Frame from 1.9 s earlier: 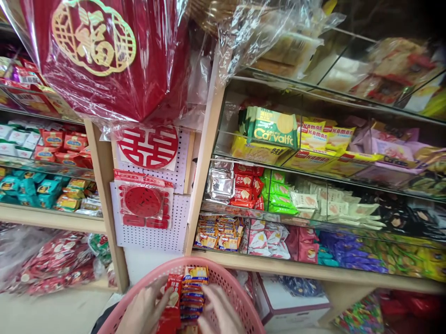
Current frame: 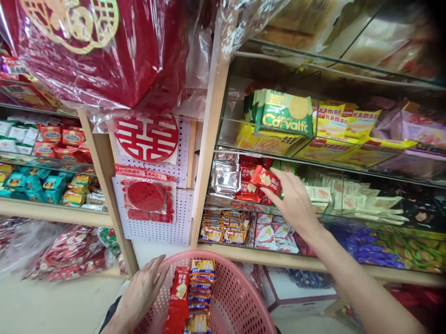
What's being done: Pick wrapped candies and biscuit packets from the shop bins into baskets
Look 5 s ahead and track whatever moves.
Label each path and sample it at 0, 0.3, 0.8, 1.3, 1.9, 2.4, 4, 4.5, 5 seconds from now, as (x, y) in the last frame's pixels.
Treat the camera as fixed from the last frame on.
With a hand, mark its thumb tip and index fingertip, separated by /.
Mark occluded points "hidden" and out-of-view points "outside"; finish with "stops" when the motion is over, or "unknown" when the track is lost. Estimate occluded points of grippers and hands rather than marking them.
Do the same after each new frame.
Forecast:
red biscuit packet: (266, 181) (196, 274) (169, 291) (176, 286) (182, 282) (181, 283) (205, 280) stops
left hand: (166, 270)/(167, 256) (170, 265)/(175, 259) (180, 292)/(183, 280) unknown
right hand: (266, 190)/(270, 169) (223, 281)/(218, 251) (199, 312)/(196, 274) (188, 309)/(191, 289) (188, 304)/(189, 295) (186, 309)/(188, 295) unknown

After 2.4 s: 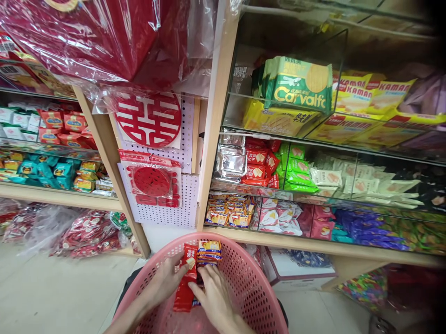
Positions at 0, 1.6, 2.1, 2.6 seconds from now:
red biscuit packet: (190, 259) (213, 256) stops

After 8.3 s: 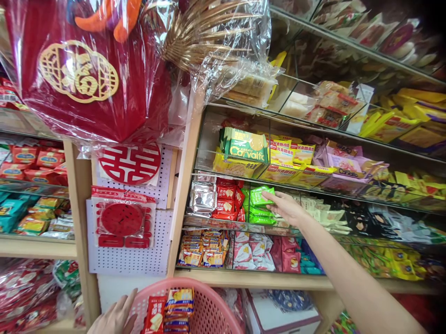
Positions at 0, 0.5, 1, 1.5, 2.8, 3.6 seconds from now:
bunch of bright green snack packets: (261, 198) (264, 195) (271, 200) (254, 292) (198, 327) outside
left hand: (130, 312)/(135, 292) (130, 312)/(136, 291) (130, 312)/(137, 293) (148, 296)/(149, 275) outside/(183, 289) outside/(191, 296)
right hand: (263, 194)/(265, 195) (267, 193)/(270, 193) (280, 198)/(280, 198) (268, 291)/(265, 285) (206, 333)/(205, 332) outside/(222, 302)

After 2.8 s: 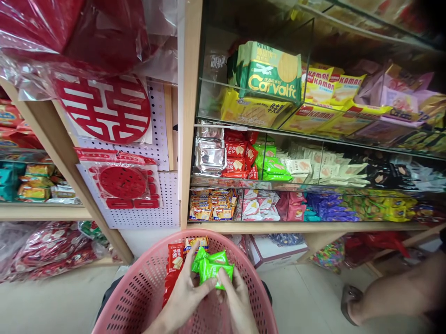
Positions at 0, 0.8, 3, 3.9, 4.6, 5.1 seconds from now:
bunch of bright green snack packets: (213, 267) (214, 273) (214, 313) (222, 302) (223, 315) (221, 325)
orange and blue cracker packet: (197, 291) (197, 291) (197, 291) (197, 291) (204, 289) (211, 247)
left hand: (213, 277)/(195, 241) (214, 277)/(203, 245) (222, 316)/(219, 313) unknown
right hand: (221, 272)/(220, 270) (213, 291)/(233, 249) (222, 332)/(218, 309) (233, 320)/(228, 291) (234, 333)/(228, 302) outside/(225, 312)

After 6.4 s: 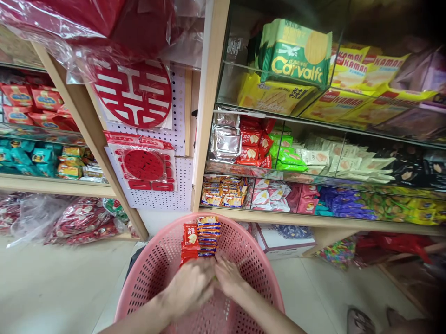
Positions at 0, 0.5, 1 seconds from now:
bunch of bright green snack packets: (211, 277) (202, 269) (206, 269)
left hand: (211, 281)/(210, 282) outside/(218, 305) (211, 330)/(220, 291)

